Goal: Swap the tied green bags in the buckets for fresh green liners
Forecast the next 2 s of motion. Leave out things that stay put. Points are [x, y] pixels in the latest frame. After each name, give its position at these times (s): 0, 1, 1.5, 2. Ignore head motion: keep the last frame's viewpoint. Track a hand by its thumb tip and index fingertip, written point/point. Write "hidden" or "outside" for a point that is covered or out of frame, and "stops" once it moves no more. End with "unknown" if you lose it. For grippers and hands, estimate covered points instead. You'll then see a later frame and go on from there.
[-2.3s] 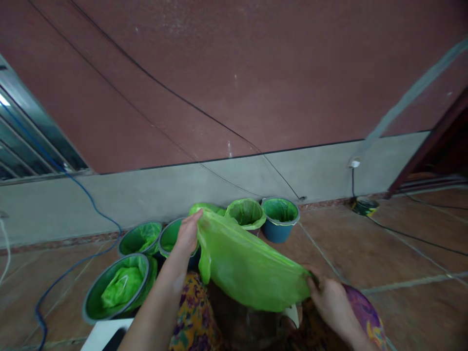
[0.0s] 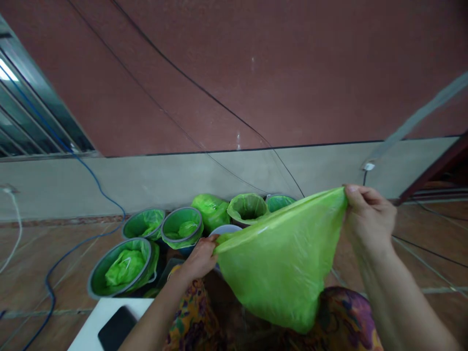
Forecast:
green plastic bin liner: [282, 261] [289, 280] [291, 280] [289, 272]
left hand: [219, 255]/[224, 254] [228, 263]/[235, 280] [242, 310]/[250, 297] [223, 289]/[226, 277]

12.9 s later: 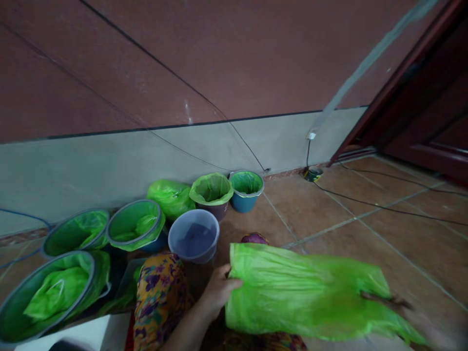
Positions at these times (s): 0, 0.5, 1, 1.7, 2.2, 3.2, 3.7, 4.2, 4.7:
green plastic bin liner: [307, 292] [203, 228] [190, 237] [196, 231] [197, 238] [198, 238] [195, 246] stops
left hand: [243, 283]/[245, 272] [140, 232]/[145, 236] [181, 235]/[185, 233] [190, 225]/[191, 228] [183, 220]/[189, 221] [163, 234]/[165, 231] [174, 233]/[171, 229] [178, 221]/[180, 223] [182, 216]/[181, 216]

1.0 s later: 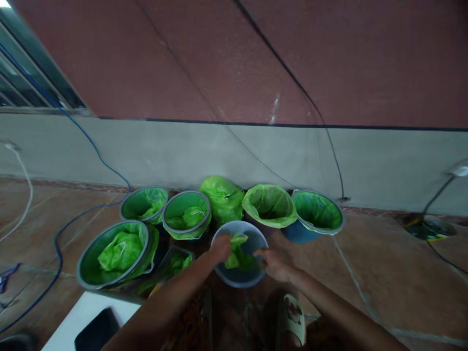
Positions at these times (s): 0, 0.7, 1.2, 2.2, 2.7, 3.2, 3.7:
green plastic bin liner: [238, 254] [246, 251] [248, 263] [246, 259] [239, 267] stops
left hand: [229, 248]/[233, 246] [241, 240]/[240, 243] [235, 231]/[241, 235] [211, 238]/[213, 233] [221, 240]/[217, 233] [227, 227]/[227, 229] [232, 224]/[230, 222]
right hand: [262, 265]/[253, 257] [252, 244]/[255, 252] [259, 252]/[255, 241] [278, 257]/[277, 248] [254, 254]/[253, 245] unknown

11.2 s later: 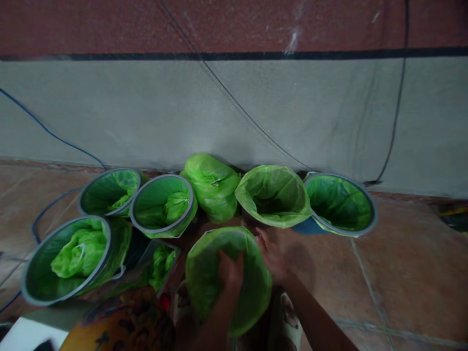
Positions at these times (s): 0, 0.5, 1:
right hand: [258, 239]/[256, 230] [261, 274]/[260, 269] [250, 242]/[249, 235]

